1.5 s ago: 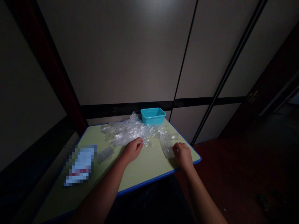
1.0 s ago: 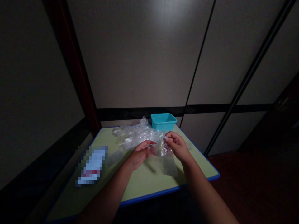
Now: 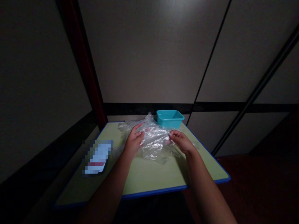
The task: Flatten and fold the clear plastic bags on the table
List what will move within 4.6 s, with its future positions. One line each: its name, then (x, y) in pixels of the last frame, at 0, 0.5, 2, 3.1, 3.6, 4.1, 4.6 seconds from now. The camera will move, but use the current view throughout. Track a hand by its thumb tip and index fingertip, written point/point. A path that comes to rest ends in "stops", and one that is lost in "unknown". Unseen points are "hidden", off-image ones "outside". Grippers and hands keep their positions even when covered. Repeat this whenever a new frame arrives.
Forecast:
clear plastic bag: (156, 145) (156, 149) (161, 164) (163, 168) (157, 165) (156, 165) (153, 165)
left hand: (146, 132)/(143, 125) (146, 132)/(145, 138) (169, 177)/(170, 162) (160, 181)/(158, 161) (172, 185)/(166, 161) (154, 168)/(151, 154) (142, 168)/(145, 155)
right hand: (169, 135)/(171, 138) (168, 132)/(169, 132) (168, 177)/(167, 159) (172, 196)/(172, 159) (161, 194)/(162, 158) (162, 182)/(163, 157) (143, 168)/(146, 153)

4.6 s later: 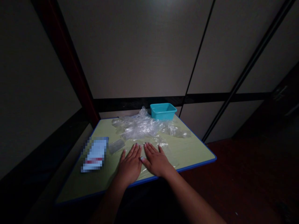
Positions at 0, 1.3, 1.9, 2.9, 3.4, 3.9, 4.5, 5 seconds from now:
clear plastic bag: (149, 156) (153, 159) (150, 157) (150, 160) (155, 158) (156, 158) (153, 158) (153, 157)
left hand: (139, 159)/(142, 148) (142, 158)/(142, 147) (145, 154)/(149, 145) (145, 149)/(147, 140) (158, 163)/(154, 148) (156, 171)/(155, 151) (149, 162)/(147, 148) (151, 162)/(146, 146)
right hand: (141, 159)/(143, 145) (162, 170)/(164, 149) (151, 158)/(151, 156) (152, 175)/(152, 173) (160, 155)/(158, 143) (162, 155)/(160, 142) (159, 157)/(161, 142) unknown

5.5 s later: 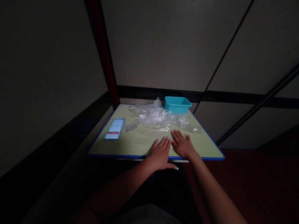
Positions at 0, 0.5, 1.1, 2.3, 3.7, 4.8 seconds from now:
left hand: (178, 168)/(172, 141) (142, 164)/(141, 141) (176, 143)/(175, 133) (161, 133)/(162, 129) (162, 128)/(161, 123) (144, 116)/(149, 119)
right hand: (172, 140)/(172, 131) (170, 141)/(172, 131) (172, 143)/(173, 132) (168, 143)/(171, 132) (169, 145)/(172, 132) (159, 131)/(160, 130)

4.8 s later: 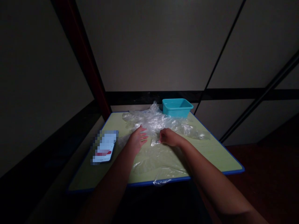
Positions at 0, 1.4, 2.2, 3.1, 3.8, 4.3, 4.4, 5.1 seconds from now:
clear plastic bag: (158, 159) (162, 157) (159, 157) (167, 158) (162, 159) stops
left hand: (141, 126)/(147, 129) (149, 124)/(160, 134) (151, 133)/(144, 139) (170, 163)/(171, 148) (181, 158)/(177, 145) (156, 145)/(154, 136) (156, 142)/(151, 133) (155, 154)/(148, 141)
right hand: (160, 142)/(161, 140) (164, 136)/(165, 136) (159, 135)/(162, 134) (182, 146)/(177, 134) (172, 173)/(177, 149) (171, 176)/(176, 148) (172, 176)/(177, 148) (173, 178)/(177, 150)

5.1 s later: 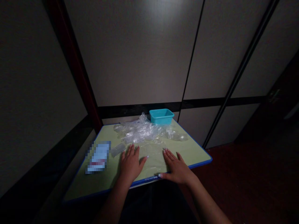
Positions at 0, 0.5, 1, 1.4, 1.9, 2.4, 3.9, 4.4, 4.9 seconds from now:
left hand: (145, 158)/(138, 148) (143, 158)/(145, 149) (144, 158)/(145, 149) (149, 156)/(148, 146) (149, 153)/(148, 145) (143, 148)/(139, 140) (153, 189)/(156, 168) (142, 180)/(154, 165) (145, 187)/(153, 165)
right hand: (160, 174)/(163, 152) (149, 159)/(148, 147) (159, 154)/(162, 143) (158, 157)/(161, 145) (159, 156)/(161, 145) (159, 156)/(161, 145) (161, 155)/(162, 145) (163, 182)/(154, 168) (154, 180)/(147, 176)

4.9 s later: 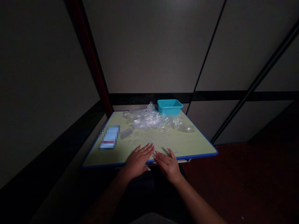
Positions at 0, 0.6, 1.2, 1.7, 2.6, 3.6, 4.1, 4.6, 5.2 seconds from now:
clear plastic bag: (154, 146) (153, 146) (155, 146) (155, 147) (154, 145) (156, 143) (156, 142) (157, 144) (160, 142)
left hand: (148, 167)/(156, 149) (150, 161)/(154, 148) (153, 160)/(160, 152) (155, 165)/(163, 157) (155, 164)/(163, 157) (153, 134)/(159, 139) (153, 142)/(149, 133) (154, 151)/(156, 137) (157, 154)/(164, 138)
right hand: (157, 162)/(150, 158) (158, 154)/(155, 155) (164, 168)/(163, 149) (172, 160)/(166, 149) (174, 162)/(169, 148) (172, 143)/(168, 144) (171, 140)/(171, 144) (171, 141)/(170, 145) (176, 140)/(175, 144)

